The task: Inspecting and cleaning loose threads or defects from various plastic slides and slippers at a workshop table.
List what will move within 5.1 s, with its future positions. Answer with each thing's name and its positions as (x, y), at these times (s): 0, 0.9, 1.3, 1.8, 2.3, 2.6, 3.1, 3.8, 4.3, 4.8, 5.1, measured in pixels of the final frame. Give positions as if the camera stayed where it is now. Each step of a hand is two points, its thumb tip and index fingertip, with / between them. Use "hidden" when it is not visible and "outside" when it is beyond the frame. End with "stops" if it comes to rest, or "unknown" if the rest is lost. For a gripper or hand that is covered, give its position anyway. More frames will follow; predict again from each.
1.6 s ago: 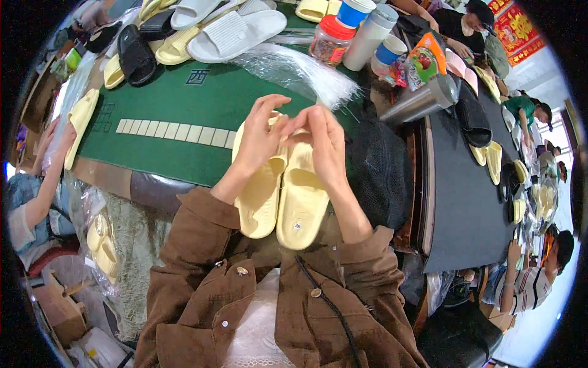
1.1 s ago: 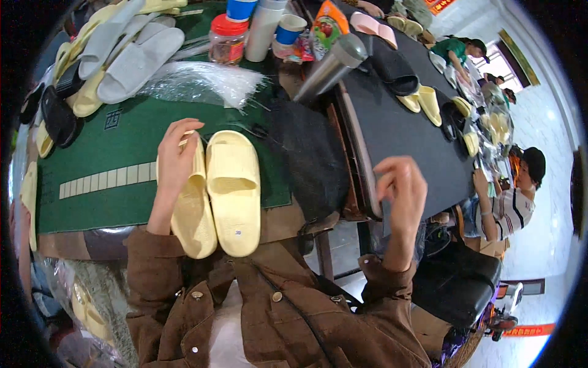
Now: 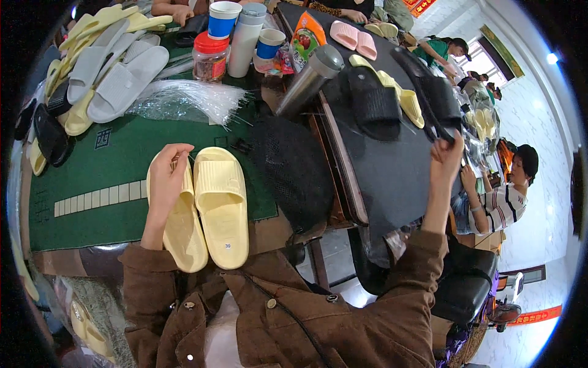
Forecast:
yellow slide: (182, 219) (175, 198) (171, 201) (80, 199) (53, 216) (54, 217) (52, 223) stops
yellow slide with size sticker: (221, 207) (221, 207) (223, 206) (112, 189) (74, 196) (74, 197) (70, 197) (70, 202) stops
black slide: (374, 102) (393, 170) (395, 171) (396, 168) (395, 176) (395, 176) (378, 180) (150, 210) (167, 214) (175, 211) (176, 220)
black slide with size sticker: (435, 96) (422, 156) (426, 158) (423, 154) (422, 148) (422, 200) (408, 216) (180, 169) (206, 206) stops
left hand: (184, 152)/(188, 148) (191, 215)/(189, 188) (210, 237)/(207, 209) (99, 207)/(96, 186) (68, 215)/(62, 199) (70, 215)/(64, 201) (89, 210)/(78, 192) (105, 208)/(103, 182) (171, 195)/(148, 165) (194, 177)/(177, 152) (204, 191)/(195, 163)
right hand: (457, 131)/(450, 139) (444, 191)/(445, 191) (437, 179)/(444, 176) (442, 177)/(447, 165) (430, 164)/(437, 157) (432, 180)/(434, 171) (412, 193)/(412, 184) (191, 197)/(198, 168) (254, 161)/(245, 152) (278, 145)/(266, 142) (310, 153)/(295, 150)

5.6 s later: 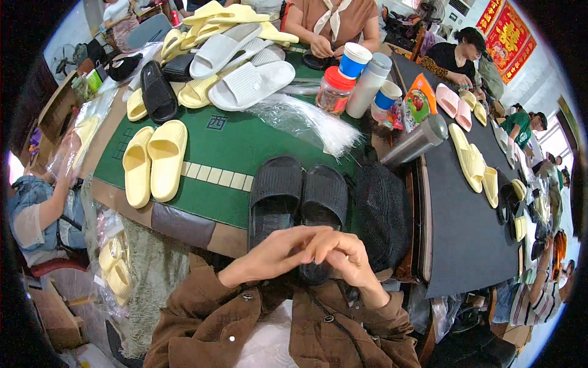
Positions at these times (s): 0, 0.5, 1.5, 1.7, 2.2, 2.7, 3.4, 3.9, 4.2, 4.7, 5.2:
black slide: (274, 207) (274, 207) (274, 207) (274, 207) (274, 207) (274, 212) (274, 212) (275, 212) (275, 212) (277, 212) (276, 221)
clear plastic loop tie: (312, 241) (307, 231) (297, 274) (300, 285) (296, 258) (300, 201) (305, 163) (303, 164) (304, 166) (303, 161) (307, 170)
left hand: (311, 248)/(326, 229) (256, 211)/(258, 206) (271, 265)/(271, 263) (267, 269)/(266, 269) (273, 243)/(275, 230) (308, 229)/(290, 204) (309, 210)/(292, 203) (309, 211)/(291, 205) (309, 209)/(292, 202) (312, 213)/(293, 206) (303, 198)/(285, 202)
right hand: (323, 252)/(318, 260) (397, 269)/(380, 276) (329, 242)/(327, 239) (325, 241)/(320, 237) (313, 233)/(317, 208) (303, 206)/(307, 210) (324, 217)/(323, 201) (320, 169)/(329, 172) (318, 168)/(318, 165) (317, 144)/(312, 137) (317, 161)/(316, 160)

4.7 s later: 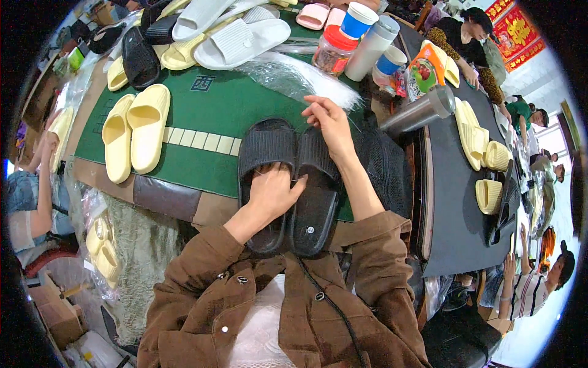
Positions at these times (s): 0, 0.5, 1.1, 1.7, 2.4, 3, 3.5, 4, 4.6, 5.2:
clear plastic loop tie: (296, 124) (300, 133) (305, 126) (297, 112) (306, 118) (310, 119) (313, 115) (294, 156) hidden hidden
left hand: (304, 180)/(284, 172) (296, 164)/(276, 169) (297, 129)/(299, 123) (288, 101)/(290, 100) (299, 114)/(299, 114) (304, 118)/(304, 115) (302, 120)/(302, 116) (296, 119)/(300, 117) (297, 136)/(304, 126) (271, 216)/(282, 182)
right hand: (311, 105)/(306, 99) (311, 124)/(310, 123) (312, 120)/(310, 121) (307, 124)/(307, 127) (315, 121)/(314, 117) (312, 121)/(313, 118) (324, 113)/(325, 112) (379, 133)/(371, 133) (497, 223)/(496, 218) (499, 209)/(513, 219)

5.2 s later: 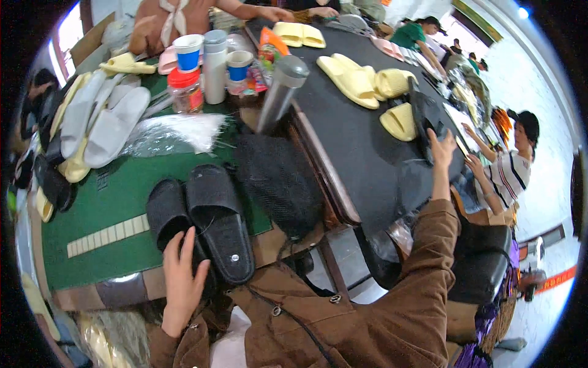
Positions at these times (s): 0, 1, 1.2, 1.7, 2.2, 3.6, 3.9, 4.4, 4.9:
black slide: (175, 230) (123, 246) (87, 261) (62, 276) stops
black slide with size sticker: (220, 223) (160, 230) (113, 244) (77, 252) (71, 262) stops
black slide: (425, 118) (411, 138) (398, 145) (399, 145) (325, 165) (155, 245) (157, 242) (170, 238) (168, 238)
black slide with size sticker: (435, 129) (425, 186) (424, 191) (432, 188) (348, 231) (203, 215) (204, 216) (206, 212) (206, 212)
left hand: (202, 263)/(191, 231) (159, 255)/(143, 237) (110, 261)/(97, 249) (81, 269)/(70, 263) (90, 257)/(79, 243) (144, 249)/(126, 219) (151, 250)/(132, 219) (170, 241)/(145, 215) (171, 239)/(146, 215)
right hand: (428, 129)/(449, 129) (425, 160)/(437, 126) (416, 174)/(422, 132) (423, 167)/(417, 151) (366, 187)/(366, 181) (225, 202)/(223, 178) (222, 216)/(221, 192) (230, 176)/(228, 149) (214, 136)/(210, 133)

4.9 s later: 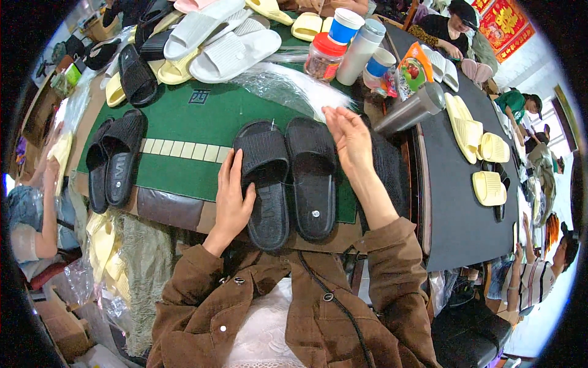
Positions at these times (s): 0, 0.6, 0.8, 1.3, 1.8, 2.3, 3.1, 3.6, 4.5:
clear plastic loop tie: hidden (325, 114) (316, 117) (301, 198) (329, 269) (293, 204) (283, 143) (283, 144) (284, 135)
left hand: (249, 185)/(238, 150) (251, 186)/(239, 151) (246, 180)/(240, 152) (272, 197)/(275, 192) (270, 236)/(276, 229) (290, 192)/(270, 159) (302, 183)/(281, 172) (297, 177)/(280, 171) (296, 176)/(276, 166)
right hand: (341, 113)/(336, 108) (332, 116)/(324, 110) (334, 120)/(326, 111) (350, 179)/(330, 165) (344, 187)/(339, 181) (303, 179)/(305, 156) (298, 166)/(298, 160) (296, 169)/(296, 165) (300, 168)/(300, 167)

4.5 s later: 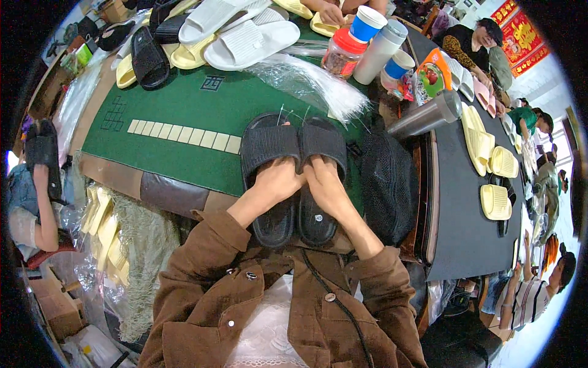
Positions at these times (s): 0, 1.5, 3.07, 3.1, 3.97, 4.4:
clear plastic loop tie: (296, 129) (290, 114) (294, 108) (294, 108) (297, 111) (296, 156)
left hand: (305, 171)/(285, 159) (308, 174)/(290, 163) (289, 110)/(291, 111) stops
right hand: (310, 163)/(310, 163) (299, 106)/(298, 104) (300, 117)/(298, 106) (300, 117)/(298, 107) (301, 111)/(298, 107) (354, 86)/(349, 86)

